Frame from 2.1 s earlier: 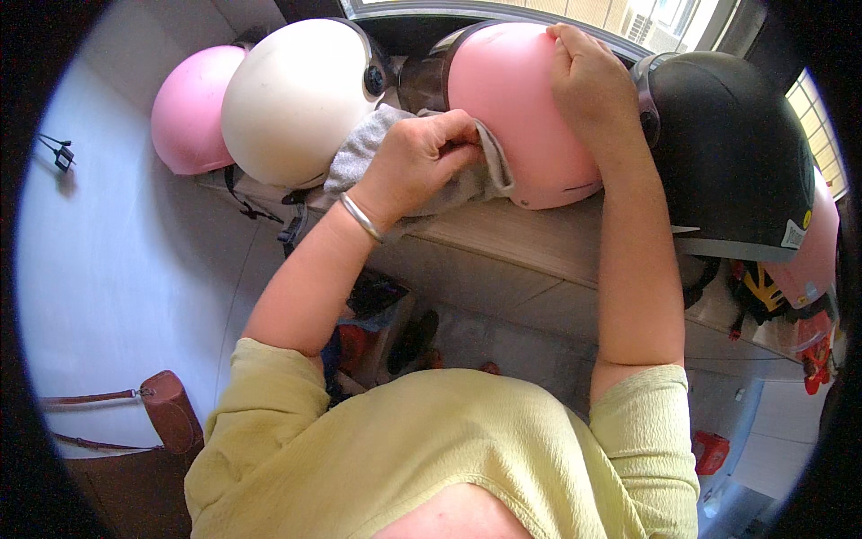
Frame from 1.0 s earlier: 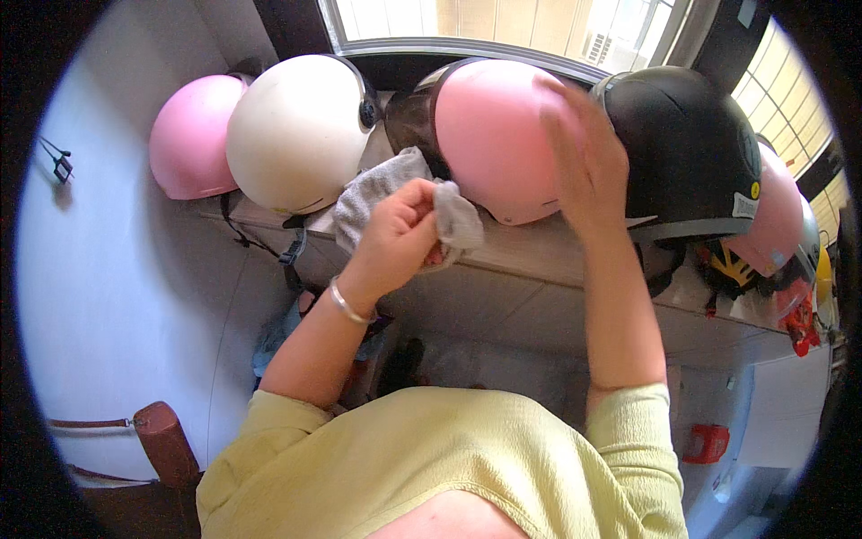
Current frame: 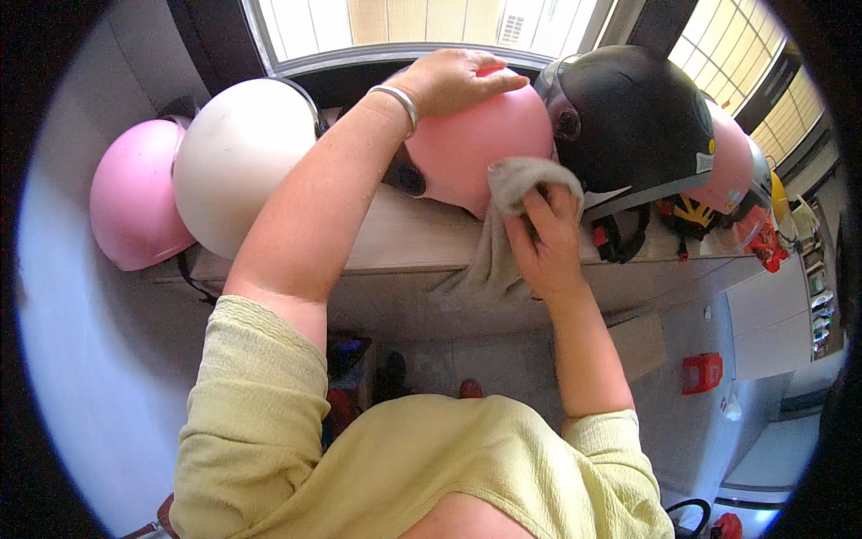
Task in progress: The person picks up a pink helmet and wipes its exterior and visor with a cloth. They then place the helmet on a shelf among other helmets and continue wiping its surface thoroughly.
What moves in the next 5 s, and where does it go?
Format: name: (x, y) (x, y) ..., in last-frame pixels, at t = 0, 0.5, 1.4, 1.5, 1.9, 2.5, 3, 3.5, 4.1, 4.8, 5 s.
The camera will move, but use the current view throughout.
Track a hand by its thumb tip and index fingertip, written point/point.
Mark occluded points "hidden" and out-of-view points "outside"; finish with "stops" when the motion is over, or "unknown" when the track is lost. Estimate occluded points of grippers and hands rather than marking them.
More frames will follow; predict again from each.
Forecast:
pink helmet with tinted visor: (471, 137) (477, 146) (480, 151) (481, 150) (481, 149) (485, 128) (506, 141) (519, 130) (487, 132) (507, 118) (501, 97)
grey cloth: (512, 216) (501, 208) (524, 229) (513, 214) (534, 237) (479, 207) (481, 226) (484, 215) (491, 217) (474, 229) (462, 229)
left hand: (521, 86)/(502, 70) (531, 88)/(513, 81) (524, 82)/(505, 83) (527, 85)/(506, 85) (523, 80)/(504, 80) (528, 80)/(507, 79) (539, 83)/(515, 77) (542, 74)/(522, 86) (531, 73)/(512, 74) (527, 69)/(502, 69) (528, 70)/(506, 71)
right hand: (517, 216)/(523, 181) (505, 200)/(519, 184) (529, 207)/(539, 199) (519, 200)/(530, 191) (553, 208)/(553, 188) (491, 180)/(504, 166) (497, 185)/(503, 186) (502, 185)/(508, 181) (503, 163)/(525, 139) (476, 182)/(464, 158) (474, 171)/(456, 149)

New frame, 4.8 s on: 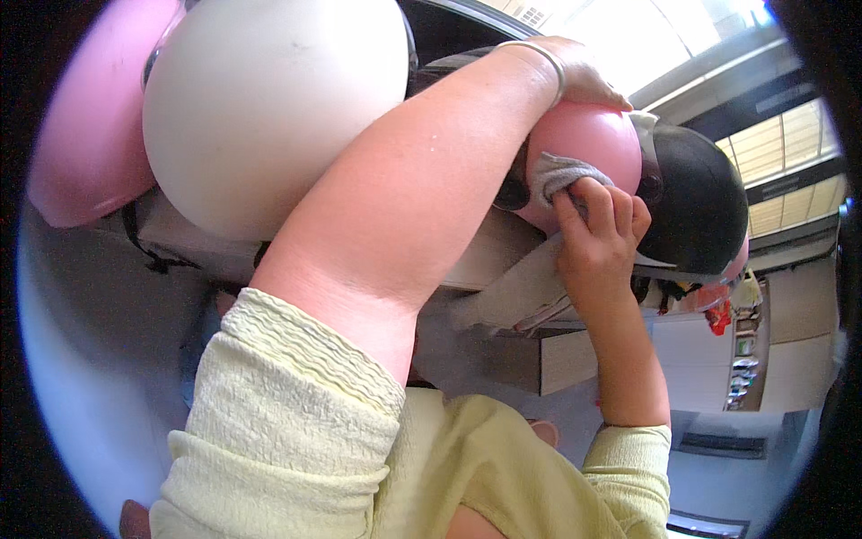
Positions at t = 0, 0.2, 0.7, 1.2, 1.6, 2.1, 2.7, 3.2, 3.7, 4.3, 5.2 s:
pink helmet with tinted visor: (576, 137) (581, 115) (579, 143) (585, 111) (562, 153) (540, 134) (537, 126) (533, 141) (538, 91) (536, 120) (544, 118)
grey cloth: (541, 256) (525, 251) (551, 258) (520, 250) (583, 278) (578, 222) (557, 216) (553, 223) (625, 184) (631, 210) (637, 197)
left hand: (626, 107)/(588, 86) (629, 110)/(591, 91) (627, 102)/(586, 83) (626, 106)/(585, 83) (619, 104)/(582, 84) (621, 50)/(570, 59) (611, 25)/(572, 46) (608, 32)/(562, 50) (628, 151)/(626, 132) (619, 202)/(632, 178) (635, 198)/(645, 177)
right hand: (557, 207)/(555, 178) (556, 194)/(548, 163) (572, 215)/(570, 191) (548, 187)/(543, 161) (626, 242)/(631, 224) (597, 88)/(593, 81) (600, 95)/(577, 80) (597, 113)/(573, 94) (720, 131)/(706, 110) (590, 85)/(582, 78) (600, 78)/(588, 68)

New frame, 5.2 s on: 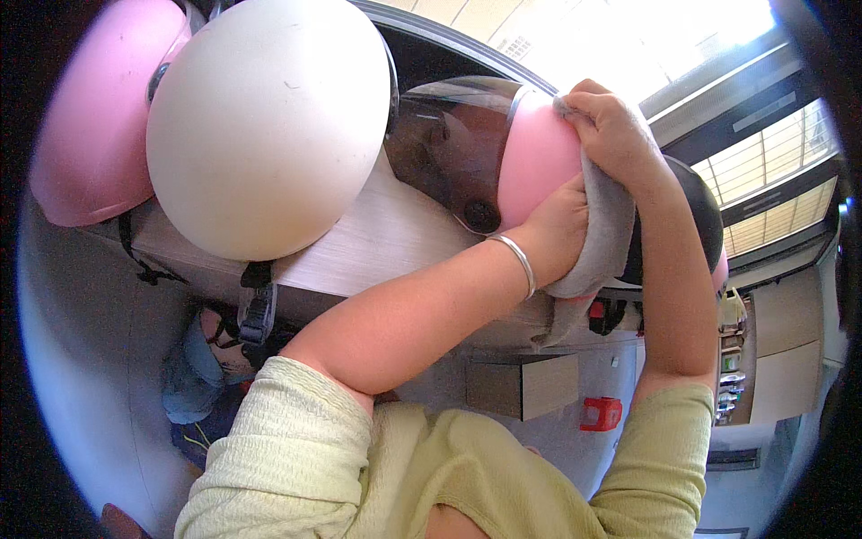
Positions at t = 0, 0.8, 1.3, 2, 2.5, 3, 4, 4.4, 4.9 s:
pink helmet with tinted visor: (519, 159) (523, 161) (521, 162) (518, 163) (517, 158) (529, 187) (531, 244) (523, 231) (481, 214)
grey cloth: (603, 236) (605, 240) (604, 243) (602, 244) (591, 255) (554, 269) (531, 316) (547, 308) (555, 305)
left hand: (605, 235)/(615, 214) (597, 221)/(611, 194) (599, 181)/(636, 179) (600, 193)/(627, 186) (588, 229)/(608, 212) (584, 142)/(563, 121) (478, 170)/(456, 126) (515, 173)/(485, 112) (525, 148)/(509, 124)
right hand: (572, 122)/(561, 112) (572, 121)/(561, 116) (567, 121)/(555, 112) (571, 127)/(562, 121) (605, 165)/(601, 156) (601, 197)/(610, 179) (564, 281)/(572, 259) (590, 268)/(591, 248) (565, 204)/(565, 187)

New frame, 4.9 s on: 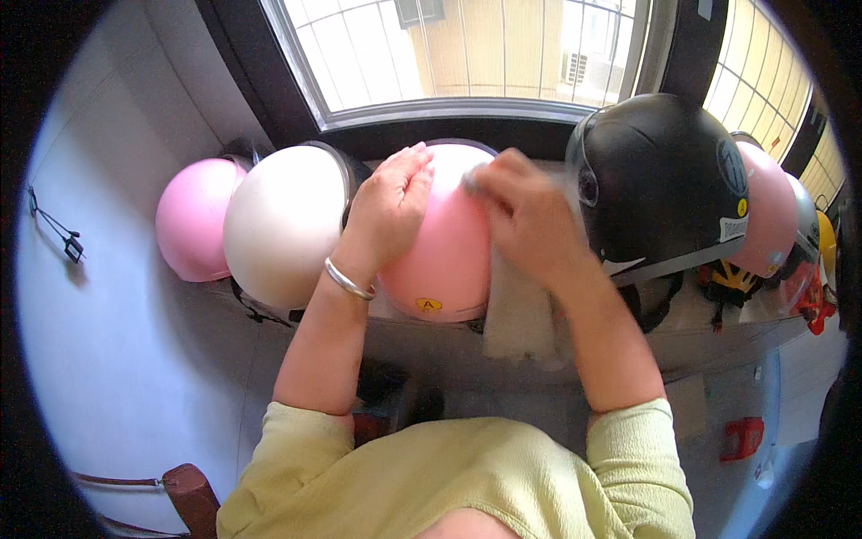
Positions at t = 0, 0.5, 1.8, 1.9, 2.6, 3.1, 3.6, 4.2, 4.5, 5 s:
pink helmet with tinted visor: (447, 232) (453, 232) (439, 247) (437, 246) (455, 231) (452, 232) (449, 232) (439, 233) (438, 234) (445, 231)
grey cloth: (519, 296) (514, 295) (485, 314) (480, 310) (512, 311) (519, 290) (526, 275) (526, 275) (519, 278) (523, 290)
left hand: (427, 166)/(429, 153) (426, 157)/(428, 148) (415, 142)/(431, 166) (412, 143)/(428, 166) (419, 147)/(430, 155) (421, 148)/(429, 151) (414, 152)/(423, 153) (412, 149)/(423, 155) (412, 146)/(424, 153) (413, 155)/(422, 152)
right hand: (488, 194)/(480, 180) (491, 189)/(482, 178) (466, 199)/(451, 193) (454, 213)/(439, 208) (519, 215)/(514, 201) (513, 175)/(509, 166) (497, 157)/(495, 152) (459, 163)/(455, 159) (469, 149)/(465, 147) (503, 182)/(501, 174)

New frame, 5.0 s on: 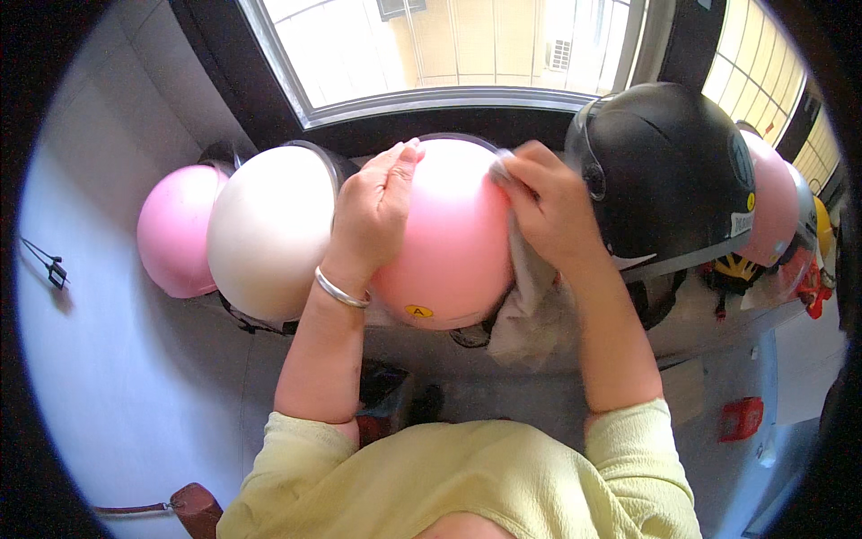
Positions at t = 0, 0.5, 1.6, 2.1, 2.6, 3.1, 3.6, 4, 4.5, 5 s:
pink helmet with tinted visor: (444, 232) (446, 233) (458, 233) (463, 241) (463, 241) (463, 241) (471, 233) (472, 239) (485, 244) (476, 244)
grey cloth: (528, 290) (531, 294) (526, 314) (589, 359) (543, 385) (609, 381) (524, 307) (499, 325) (485, 334) (497, 310)
left hand: (407, 152)/(415, 148) (397, 150)/(407, 146) (404, 148)/(418, 146) (388, 157)/(373, 128) (544, 359)/(535, 368) (460, 238)/(457, 225) (498, 186)/(490, 148) (498, 190)/(492, 150) (506, 195)/(500, 154) (494, 195)/(488, 154)
right hand: (503, 177)/(500, 168) (498, 175)/(494, 168) (535, 265)/(530, 255) (615, 351)/(607, 339) (553, 419)/(550, 389) (675, 364)/(637, 330) (587, 225)/(580, 215) (501, 271)/(510, 252) (496, 321)/(499, 302) (505, 301)/(503, 281)

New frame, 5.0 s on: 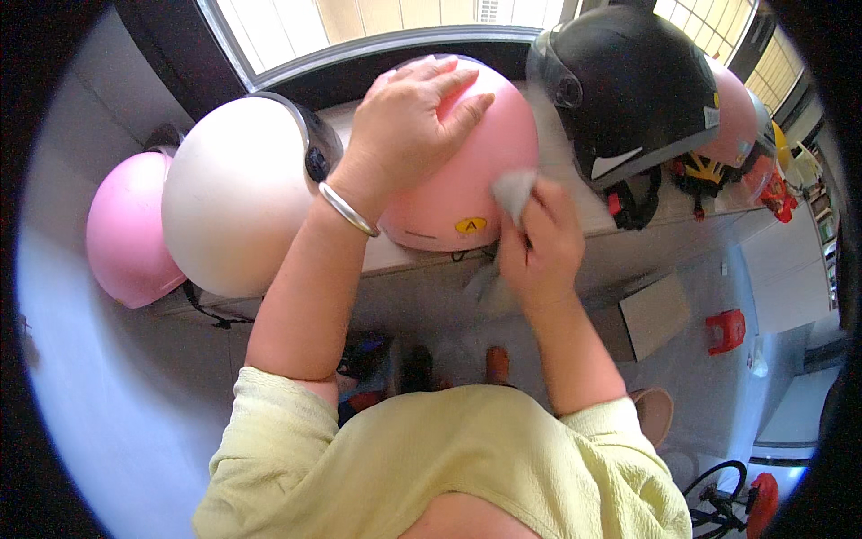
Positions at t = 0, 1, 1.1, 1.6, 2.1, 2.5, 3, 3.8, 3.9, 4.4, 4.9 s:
pink helmet with tinted visor: (463, 162) (456, 160) (457, 159) (449, 162) (454, 159) (452, 159) (452, 159) (447, 159) (447, 157) (443, 155) (454, 153)
grey cloth: (504, 222) (526, 216) (525, 220) (492, 243) (527, 239) (518, 167) (517, 242) (509, 240) (510, 241) (505, 170) (459, 215)
left hand: (482, 104)/(466, 69) (467, 102)/(454, 71) (469, 99)/(456, 69) (463, 101)/(450, 70) (463, 95)/(450, 69) (456, 95)/(443, 70) (447, 94)/(435, 68) (442, 92)/(430, 66) (442, 94)/(430, 70) (442, 92)/(432, 67) (467, 94)/(450, 62)
right hand: (508, 212)/(506, 188) (543, 182)/(548, 165) (534, 177)/(541, 162) (509, 186)/(523, 173) (550, 179)/(553, 170) (521, 170)/(531, 163) (524, 165)/(531, 161) (509, 180)/(516, 174) (508, 192)/(519, 191) (502, 180)/(508, 168) (455, 242)/(453, 219)

